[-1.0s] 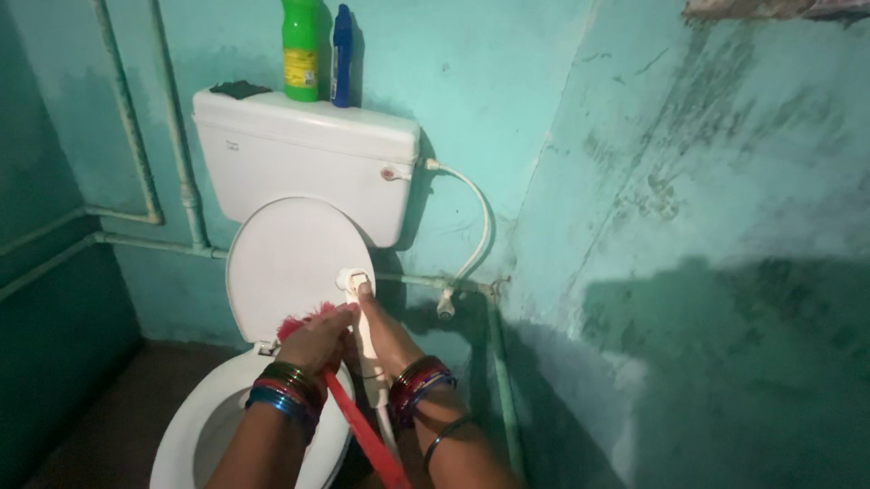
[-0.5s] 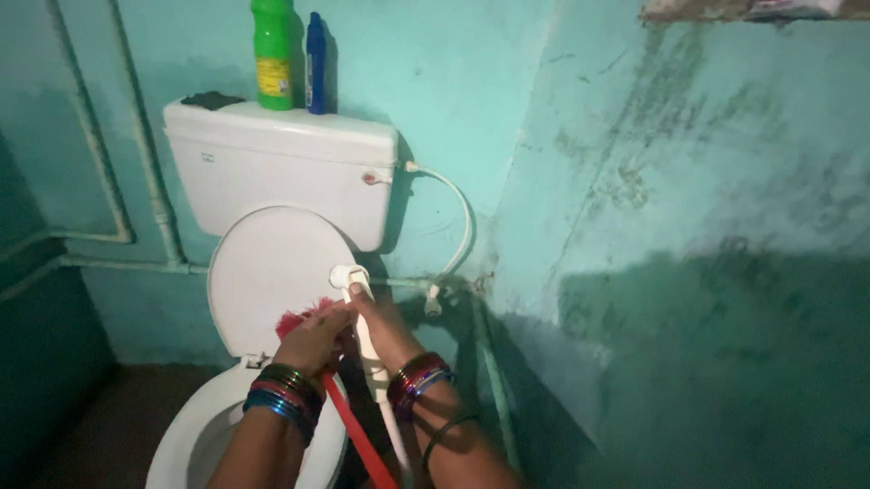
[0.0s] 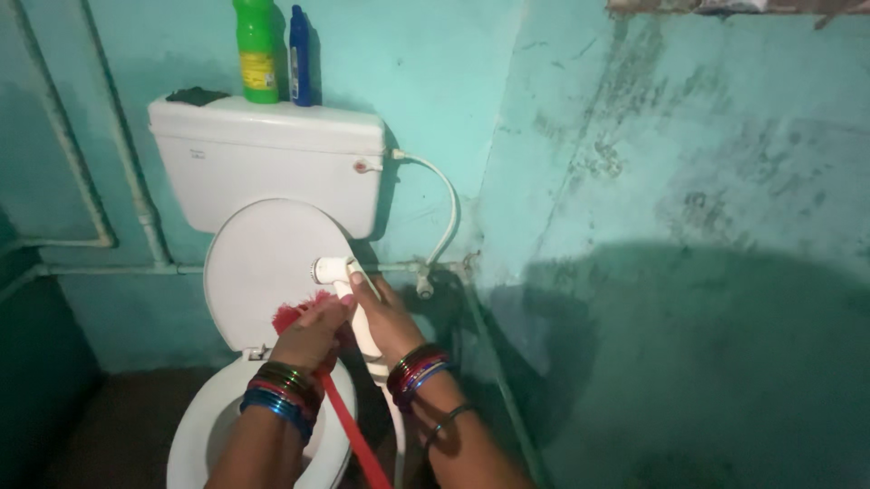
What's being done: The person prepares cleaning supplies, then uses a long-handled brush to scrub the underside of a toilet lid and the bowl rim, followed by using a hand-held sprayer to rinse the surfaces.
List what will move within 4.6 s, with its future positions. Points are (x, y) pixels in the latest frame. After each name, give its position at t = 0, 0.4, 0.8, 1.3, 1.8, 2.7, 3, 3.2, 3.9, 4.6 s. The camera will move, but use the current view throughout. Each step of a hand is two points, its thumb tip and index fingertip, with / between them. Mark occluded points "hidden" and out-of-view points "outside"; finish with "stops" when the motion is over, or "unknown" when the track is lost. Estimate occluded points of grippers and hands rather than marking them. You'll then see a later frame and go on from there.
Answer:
red long-handled toilet brush: (299, 315) (314, 317) (377, 326) (439, 329) (477, 332) (497, 343) (493, 340) (495, 340) (503, 342) (480, 354)
white hand-held sprayer: (347, 295) (370, 312) (451, 328) (540, 342) (598, 348) (615, 378) (616, 382) (613, 379) (614, 387) (568, 386)
left hand: (343, 303)/(350, 306) (369, 323)/(369, 314) (435, 336)/(425, 328) (504, 352)/(490, 336) (536, 366)/(523, 347) (551, 389)/(545, 360) (550, 396)/(538, 367) (551, 392)/(542, 368) (560, 398)/(548, 357) (530, 407)/(526, 378)
right hand: (358, 276)/(347, 280) (362, 308)/(364, 294) (429, 321)/(429, 308) (505, 335)/(505, 317) (561, 353)/(577, 322) (574, 381)/(576, 342) (574, 387)/(573, 349) (571, 383)/(570, 347) (577, 390)/(571, 358) (548, 392)/(542, 366)

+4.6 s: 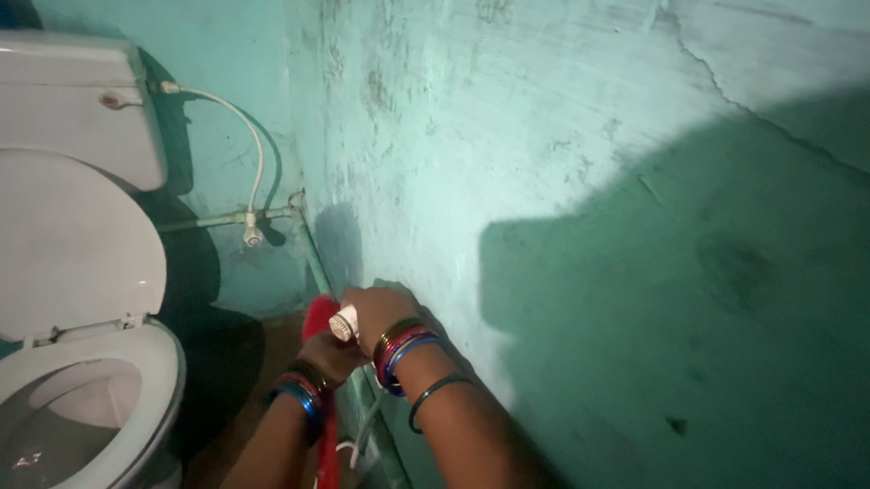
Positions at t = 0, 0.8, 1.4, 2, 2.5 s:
red long-handled toilet brush: (319, 314) (231, 275) (162, 314) (112, 318) (92, 322)
white hand-held sprayer: (348, 325) (354, 339) (359, 352) (359, 352) hidden
left hand: (373, 355)/(373, 328) (244, 315)/(258, 316) (187, 359)/(171, 357) (151, 379)/(167, 365) (125, 397)/(132, 373)
right hand: (356, 336)/(350, 312) (255, 344)/(255, 303) (190, 415)/(208, 378) (89, 408)/(123, 378) (95, 425)/(105, 350)

